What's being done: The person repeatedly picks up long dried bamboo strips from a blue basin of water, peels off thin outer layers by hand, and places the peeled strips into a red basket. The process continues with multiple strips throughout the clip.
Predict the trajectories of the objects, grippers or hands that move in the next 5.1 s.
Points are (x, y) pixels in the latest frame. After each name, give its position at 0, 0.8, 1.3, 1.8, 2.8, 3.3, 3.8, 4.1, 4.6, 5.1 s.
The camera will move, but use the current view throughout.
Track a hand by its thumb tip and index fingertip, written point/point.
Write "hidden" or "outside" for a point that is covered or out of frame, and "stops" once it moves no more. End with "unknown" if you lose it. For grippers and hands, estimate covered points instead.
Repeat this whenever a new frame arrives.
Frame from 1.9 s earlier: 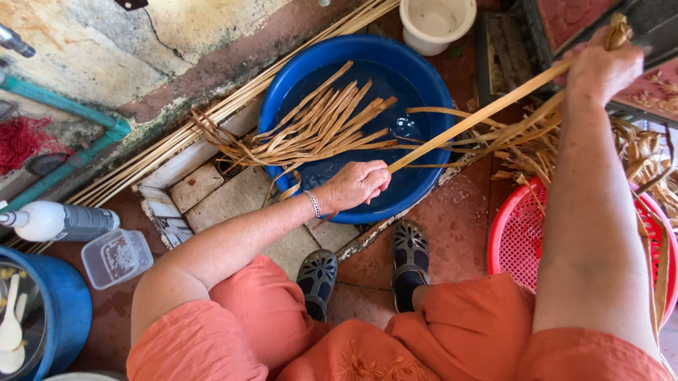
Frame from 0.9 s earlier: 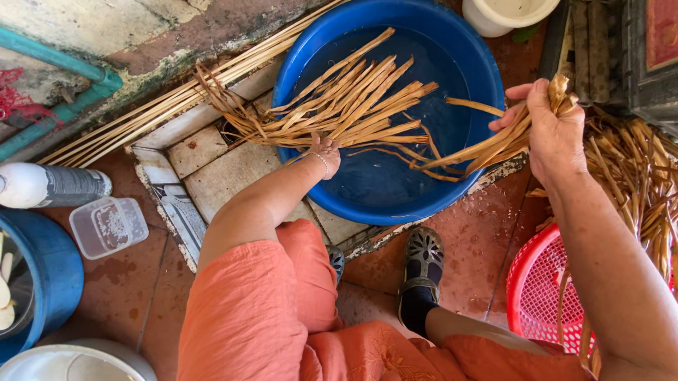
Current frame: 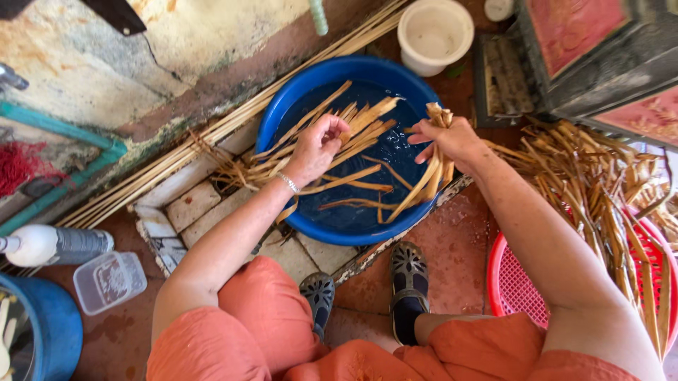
bundle of dried bamboo strips: (434, 169) (440, 152) (425, 170) (423, 171) (426, 178) (421, 180) (411, 166) (401, 159) (444, 129) (518, 122)
single dried bamboo strip: (344, 129) (353, 139) (334, 129) (332, 139) (341, 163) (345, 169) (340, 167) (355, 180) (399, 158) (446, 163)
left hand: (337, 144)/(344, 134) (357, 147)/(353, 130) (336, 135)/(338, 127) (349, 140)/(348, 131) (362, 156)/(357, 150) (377, 167)/(380, 147) (353, 131)/(354, 123) (368, 144)/(370, 132) (395, 172)/(391, 178) (378, 207)/(370, 204)
right hand: (421, 121)/(416, 126) (416, 115)/(418, 100) (394, 151)/(388, 145) (388, 152)/(385, 142) (391, 153)/(386, 146) (385, 156)/(383, 148) (384, 134)/(386, 105) (395, 106)/(384, 104) (490, 47)/(478, 59) (613, 63)/(598, 57)

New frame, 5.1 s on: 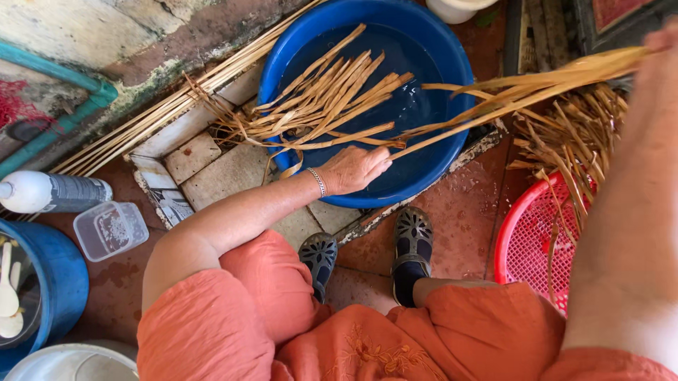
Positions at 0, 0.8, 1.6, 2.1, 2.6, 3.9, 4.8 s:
bundle of dried bamboo strips: (551, 83) (484, 115) (476, 128) (458, 129) (452, 128) (432, 127) (438, 98)
single dried bamboo strip: hidden (370, 120) (389, 93) (373, 99) (350, 94) (384, 107) (403, 103)
left hand: (387, 169)/(379, 166) (366, 140)/(368, 130) (384, 106)/(386, 83) (371, 101)/(368, 100) (369, 102)/(363, 89) (395, 115)/(394, 100) (396, 116)/(399, 119)
right hand: outside/(664, 6) (487, 53)/(477, 66) (461, 87)/(461, 62) (433, 103)/(432, 103) (412, 112)/(418, 109) (404, 108)/(405, 104) (463, 28)/(447, 41)

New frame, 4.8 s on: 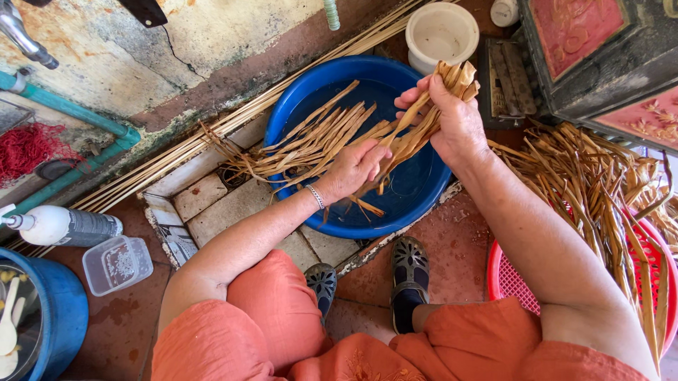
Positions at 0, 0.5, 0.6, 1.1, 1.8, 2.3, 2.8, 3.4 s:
bundle of dried bamboo strips: (418, 132) (453, 119) (460, 118) (517, 137) (496, 133) (465, 137) (432, 152) (410, 161)
single dried bamboo strip: (390, 138) (412, 151) (416, 156) (461, 166) hidden hidden hidden hidden
single dried bamboo strip: hidden hidden hidden hidden (334, 167) (372, 133) (363, 119) (345, 120)
left hand: (385, 150)/(388, 153) (405, 160)/(401, 179) (405, 165)/(401, 182) (358, 216)/(353, 217) (331, 205)/(336, 193) (362, 141)/(365, 129) (360, 122)/(362, 111) (354, 125)/(354, 121)
right hand: (434, 78)/(422, 88) (504, 40)/(494, 55) (528, 40)/(517, 52) (630, 71)/(613, 71) (593, 79)/(579, 82) (463, 98)/(467, 84) (421, 141)/(411, 126) (400, 146)/(392, 134)

